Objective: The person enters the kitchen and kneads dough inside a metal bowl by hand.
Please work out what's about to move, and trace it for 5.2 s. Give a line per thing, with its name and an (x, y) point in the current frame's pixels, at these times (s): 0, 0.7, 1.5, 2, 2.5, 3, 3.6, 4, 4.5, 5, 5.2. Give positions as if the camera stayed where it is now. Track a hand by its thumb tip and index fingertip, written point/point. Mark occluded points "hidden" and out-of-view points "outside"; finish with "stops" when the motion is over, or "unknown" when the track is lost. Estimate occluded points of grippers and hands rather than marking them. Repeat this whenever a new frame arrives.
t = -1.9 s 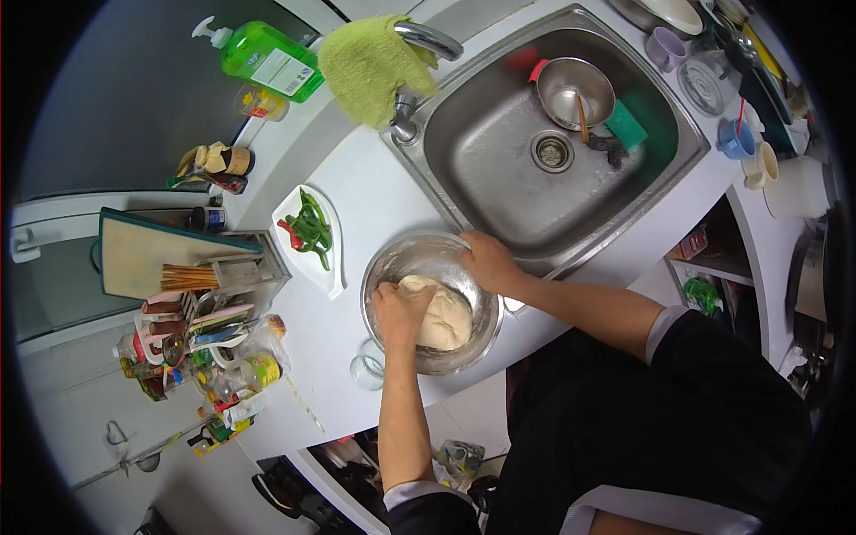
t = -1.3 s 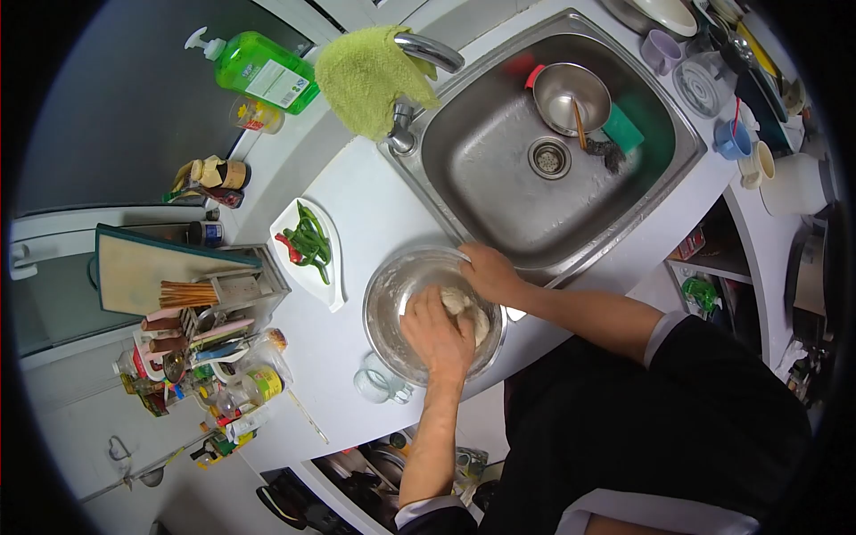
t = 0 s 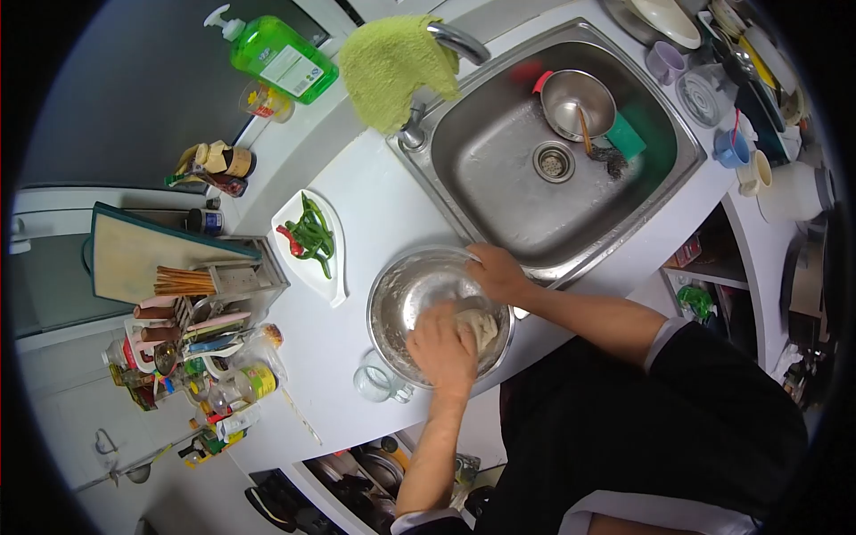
ball of dough: (469, 329) (458, 311) (448, 318) (451, 308) (451, 316) (471, 315) (461, 310) (462, 317) (475, 312) (459, 303) (458, 311)
left hand: (464, 324)/(455, 309) (457, 266)/(452, 273) (490, 315)/(470, 295) (475, 277)/(464, 274) (409, 306)/(397, 301) (470, 324)/(448, 311) (429, 277)/(433, 289) (423, 283)/(418, 273) (471, 313)/(450, 301) (444, 277)/(441, 276) (438, 276)/(437, 277)

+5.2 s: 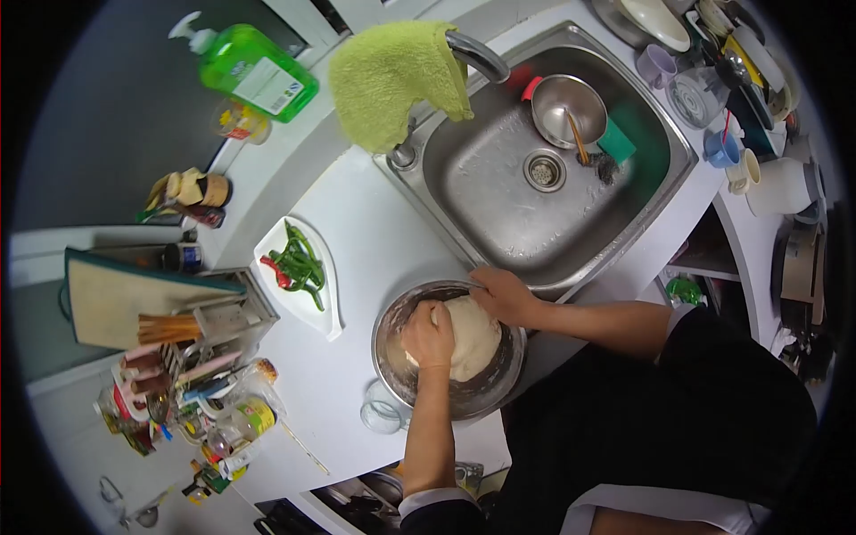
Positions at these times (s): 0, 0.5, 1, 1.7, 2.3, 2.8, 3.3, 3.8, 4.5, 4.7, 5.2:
ball of dough: (464, 338) (482, 356) (462, 333) (481, 348) (474, 343) (465, 354) (463, 344) (470, 355) (467, 338) (461, 334) (479, 353)
left hand: (441, 304)/(438, 304) (467, 360)/(458, 350) (429, 320)/(437, 320) (477, 349)/(458, 345) (452, 318)/(445, 325) (419, 340)/(435, 337) (429, 344)/(409, 343) (466, 331)/(444, 320) (479, 316)/(469, 311) (471, 301)/(462, 302) (475, 336)/(464, 327)

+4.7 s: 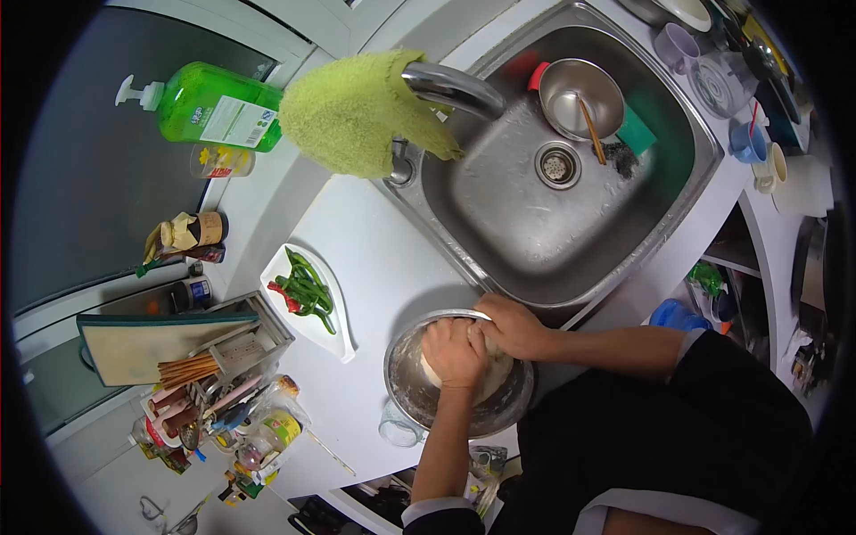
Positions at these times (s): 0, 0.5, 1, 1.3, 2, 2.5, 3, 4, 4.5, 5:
ball of dough: (471, 360) (486, 388) (478, 381) (471, 365) (480, 385) (468, 369) (468, 364) (477, 359) (498, 379) (480, 360)
left hand: (480, 326)/(471, 326) (482, 372)/(471, 363) (498, 385)/(483, 366) (487, 348)/(476, 334) (491, 370)/(472, 358) (487, 361)/(476, 348) (472, 322)/(464, 323) (444, 317)/(436, 321) (485, 386)/(473, 368) (459, 329)/(459, 322)
right hand: (484, 326)/(479, 315) (481, 319)/(476, 309) (481, 320)/(479, 310) (482, 320)/(476, 310) (477, 314)/(472, 299) (475, 315)/(473, 305) (475, 320)/(470, 307) (473, 310)/(470, 301) (469, 317)/(465, 307) (470, 319)/(466, 309)

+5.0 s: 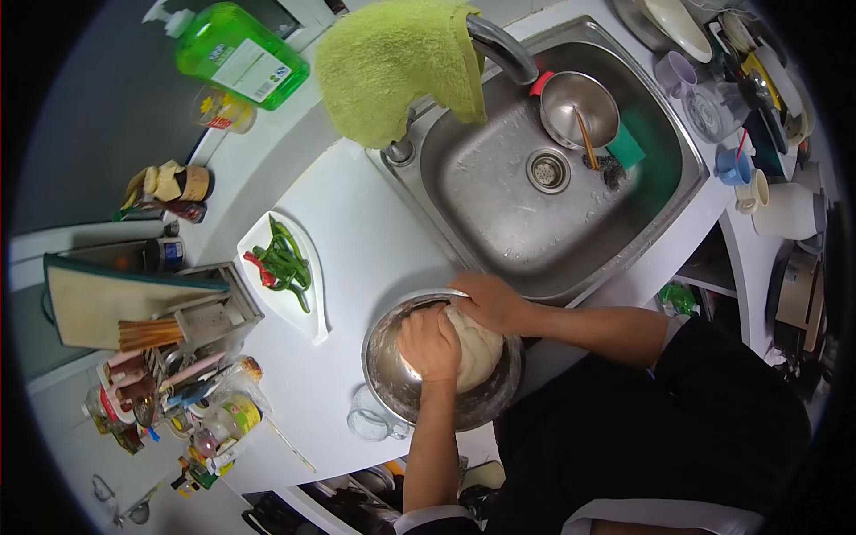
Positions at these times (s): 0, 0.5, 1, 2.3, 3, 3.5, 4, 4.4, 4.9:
ball of dough: (463, 348) (478, 385) (470, 361) (464, 366) (461, 366) (459, 361) (476, 380) (485, 364) (467, 362)
large steel mixing bowl: (443, 360) (443, 362) (442, 363) (447, 369) (457, 377) (448, 372) stops
left hand: (444, 312)/(444, 306) (463, 353)/(456, 341) (497, 354)/(466, 335) (495, 346)/(470, 330) (436, 330)/(437, 333) (425, 348)/(400, 343) (462, 347)/(449, 347) (491, 369)/(472, 348) (456, 316)/(446, 314)

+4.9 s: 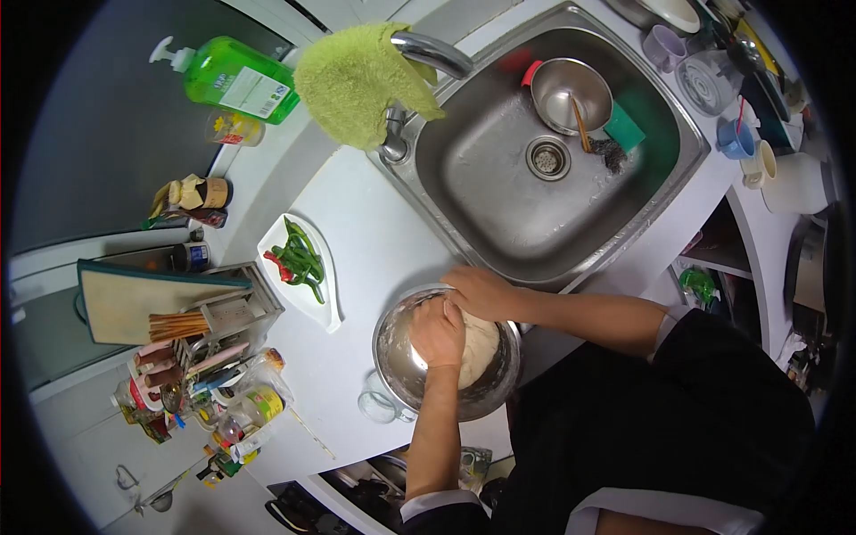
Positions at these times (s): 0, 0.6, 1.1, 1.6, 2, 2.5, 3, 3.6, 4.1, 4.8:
ball of dough: (467, 345) (472, 374) (458, 349) (461, 347) (476, 387) (467, 351) (473, 357) (465, 340) (469, 352) (478, 349)
large steel mixing bowl: (445, 353) (447, 356) (446, 351) (447, 352) (449, 359) (449, 358) (462, 369) (454, 350) (453, 350) (459, 359)
left hand: (455, 301)/(447, 300) (493, 362)/(475, 347) (480, 331)/(471, 322) (471, 315)/(464, 312) (507, 402)/(489, 379) (476, 338)/(444, 317) (471, 343)/(448, 336) (451, 346)/(445, 338) (456, 323)/(440, 323) (464, 322)/(449, 313)
right hand: (451, 294)/(449, 287) (453, 296)/(450, 288) (458, 297)/(454, 292) (455, 293)/(456, 289) (456, 299)/(454, 291) (448, 298)/(444, 291) (449, 310)/(448, 306) (451, 289)/(448, 282) (452, 289)/(447, 280) (451, 304)/(447, 296)

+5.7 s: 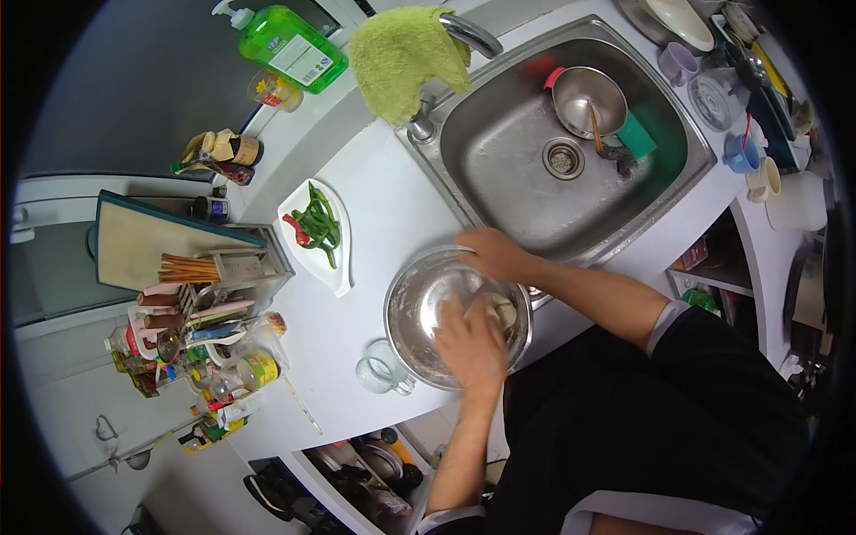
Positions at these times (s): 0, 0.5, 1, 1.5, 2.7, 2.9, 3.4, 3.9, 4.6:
ball of dough: (491, 316) (474, 308) (488, 325) (467, 317) (454, 303) (456, 312) (480, 320) (464, 312) (476, 329)
left hand: (489, 321)/(478, 298) (492, 282)/(476, 272) (493, 314)/(478, 299) (501, 311)/(489, 291) (443, 278)/(416, 271) (450, 289)/(428, 276) (478, 329)/(480, 308) (449, 277)/(449, 272) (504, 327)/(485, 303)

